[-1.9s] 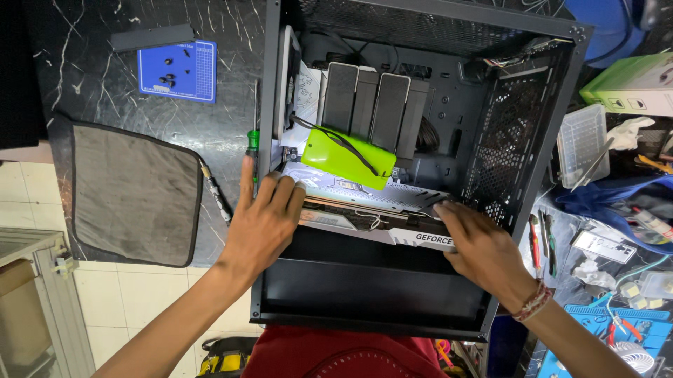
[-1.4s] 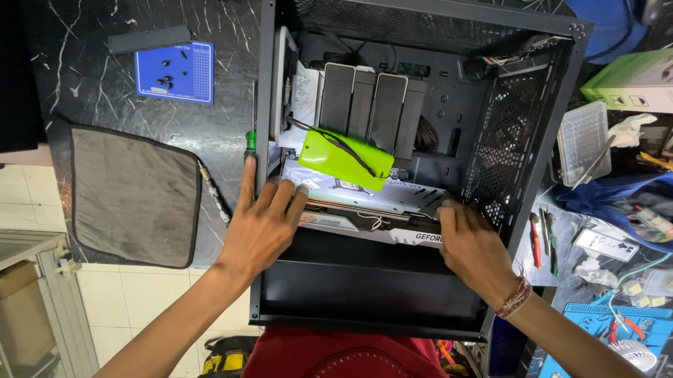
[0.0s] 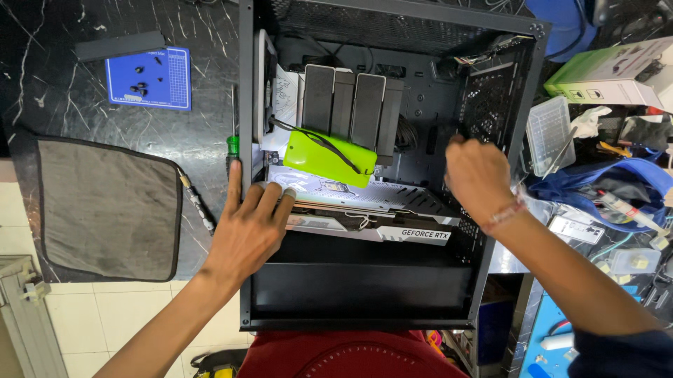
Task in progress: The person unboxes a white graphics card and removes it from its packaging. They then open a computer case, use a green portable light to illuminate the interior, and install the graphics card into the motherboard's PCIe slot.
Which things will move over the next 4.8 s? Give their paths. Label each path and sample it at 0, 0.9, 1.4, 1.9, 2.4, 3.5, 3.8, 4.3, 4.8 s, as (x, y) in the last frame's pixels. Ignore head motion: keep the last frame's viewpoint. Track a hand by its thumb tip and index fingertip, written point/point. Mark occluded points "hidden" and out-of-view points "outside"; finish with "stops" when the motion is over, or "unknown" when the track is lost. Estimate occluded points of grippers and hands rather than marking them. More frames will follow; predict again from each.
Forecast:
white GeForce RTX graphics card: (363, 210) (362, 210) (351, 208) (350, 202) (347, 203) stops
black sleeved power cable: (436, 131) (424, 128) stops
left hand: (278, 205)/(287, 196) (276, 206)/(286, 195) (279, 202)/(283, 196) (274, 201)/(290, 189) (264, 205)/(284, 181) (335, 217)/(347, 198) (307, 207)/(326, 187) stops
right hand: (457, 175)/(461, 157) (416, 187)/(411, 186) (421, 238)/(410, 198) (424, 227)/(411, 191) (420, 223)/(409, 180) (413, 223)/(403, 185) (413, 222)/(402, 185) (411, 224)/(403, 186) (416, 227)/(404, 187)

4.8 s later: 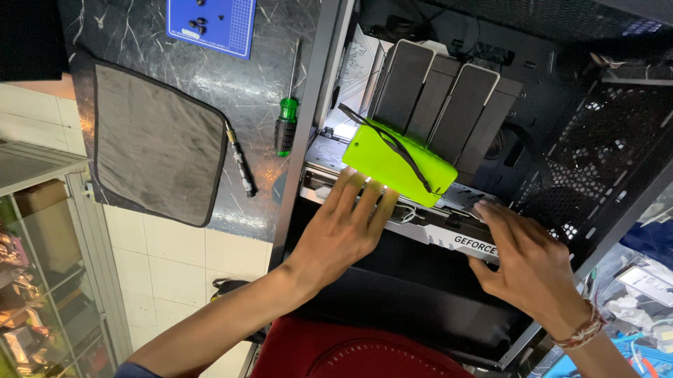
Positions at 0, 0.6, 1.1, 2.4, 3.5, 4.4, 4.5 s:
white GeForce RTX graphics card: (405, 214) (404, 216) (407, 218) (416, 220) (419, 226) (409, 217) (410, 215)
left hand: (365, 204)/(391, 191) (357, 211)/(391, 193) (370, 207)/(398, 194) (379, 215)/(407, 197) (389, 211)/(411, 198) (367, 205)/(401, 191) (368, 205)/(400, 191)
right hand: (477, 253)/(478, 206) (471, 260)/(475, 213) (472, 262)/(480, 215) (485, 258)/(489, 214) (474, 268)/(487, 226) (476, 254)/(482, 212) (475, 254)/(482, 211)

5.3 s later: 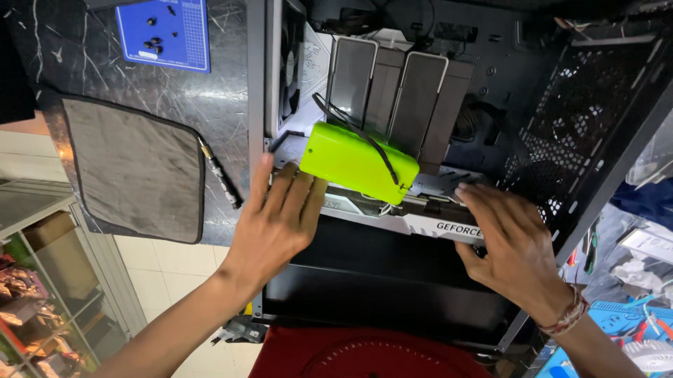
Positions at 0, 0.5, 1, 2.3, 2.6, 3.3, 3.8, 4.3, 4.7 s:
white GeForce RTX graphics card: (379, 207) (376, 206) (387, 207) (386, 208) (365, 200) (401, 197) (374, 192) (368, 199) (391, 200)
left hand: (302, 184)/(318, 177) (312, 189)/(320, 176) (312, 202)/(316, 188) (321, 198)/(328, 182) (275, 234)/(283, 225) (244, 183)/(242, 185) (198, 191)/(198, 182) (289, 203)/(302, 174) (298, 189)/(308, 179)
right hand: (462, 231)/(459, 192) (466, 225)/(461, 183) (459, 232)/(458, 194) (471, 232)/(464, 194) (461, 231)/(454, 184) (508, 238)/(537, 192) (494, 234)/(521, 202) (464, 230)/(457, 180) (469, 229)/(461, 182)

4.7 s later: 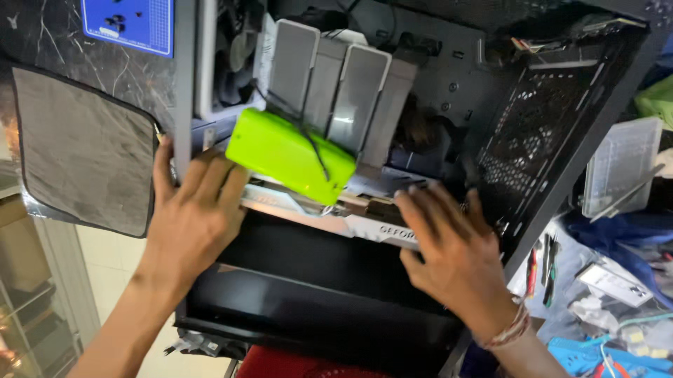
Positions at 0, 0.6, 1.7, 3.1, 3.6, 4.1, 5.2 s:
white GeForce RTX graphics card: (326, 208) (343, 218) (343, 217) (301, 182) (303, 203) (320, 190) (326, 204)
green portable light with strap: (291, 155) (291, 155) (291, 155) (298, 103) (380, 192) (442, 258) (387, 251)
left hand: (229, 186)/(240, 177) (239, 219)/(223, 198) (249, 199)/(226, 194) (253, 183)/(265, 164) (261, 180)/(272, 162) (297, 173)/(306, 169) (284, 216)/(291, 173)
right hand: (407, 246)/(398, 196) (407, 244)/(399, 209) (406, 247)/(399, 211) (291, 128)/(313, 59) unknown

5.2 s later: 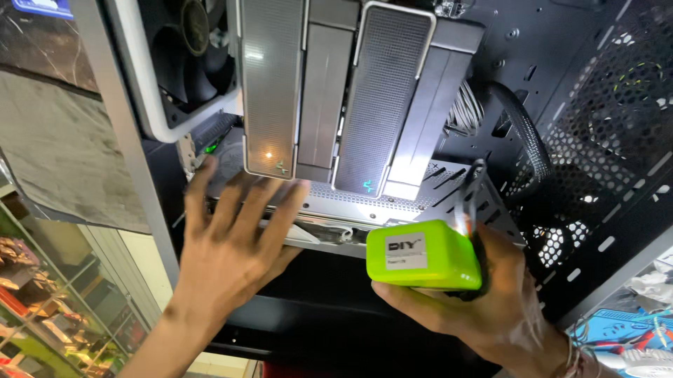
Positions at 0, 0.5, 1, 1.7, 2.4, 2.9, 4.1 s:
white GeForce RTX graphics card: (347, 215) (331, 207) (343, 219) (334, 212) (322, 202) (315, 200) (314, 203)
green portable light with strap: (424, 257) (455, 257) (411, 302) (419, 288) (428, 239) (432, 213) (413, 199)
left hand: (296, 230)/(299, 183) (262, 197)/(276, 183) (262, 211)/(267, 200) (262, 199)/(272, 181) (257, 194)/(273, 173) (256, 220)/(265, 172) (271, 221)/(266, 160)
right hand: (389, 293)/(448, 271) (409, 287)/(447, 218) (393, 327)/(430, 241) (390, 315)/(440, 219) (387, 273)/(452, 201) (386, 253)/(454, 185) (378, 263)/(371, 236)

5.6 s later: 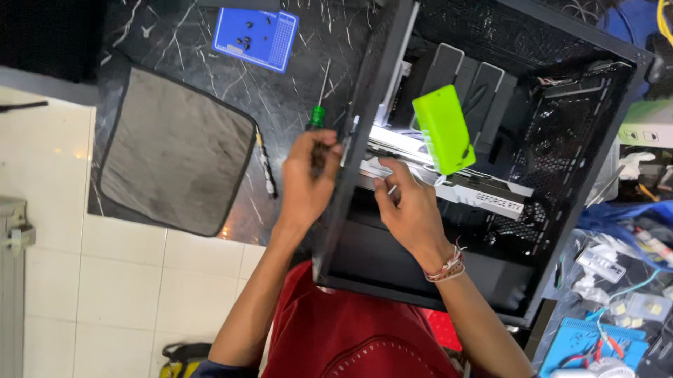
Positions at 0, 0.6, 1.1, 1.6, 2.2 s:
white GeForce RTX graphics card: (436, 176) (421, 160) stops
green-handled screwdriver: (318, 116) (318, 116) (318, 116) (318, 116) (304, 114)
left hand: (336, 146)/(333, 139) (345, 152)/(344, 147) (296, 148)/(304, 139) (259, 160)/(262, 153) (268, 88)/(273, 86)
right hand: (380, 182)/(378, 163) (374, 159)/(366, 165) (299, 155)/(298, 160) (287, 167)/(293, 152) (296, 120)/(312, 103)

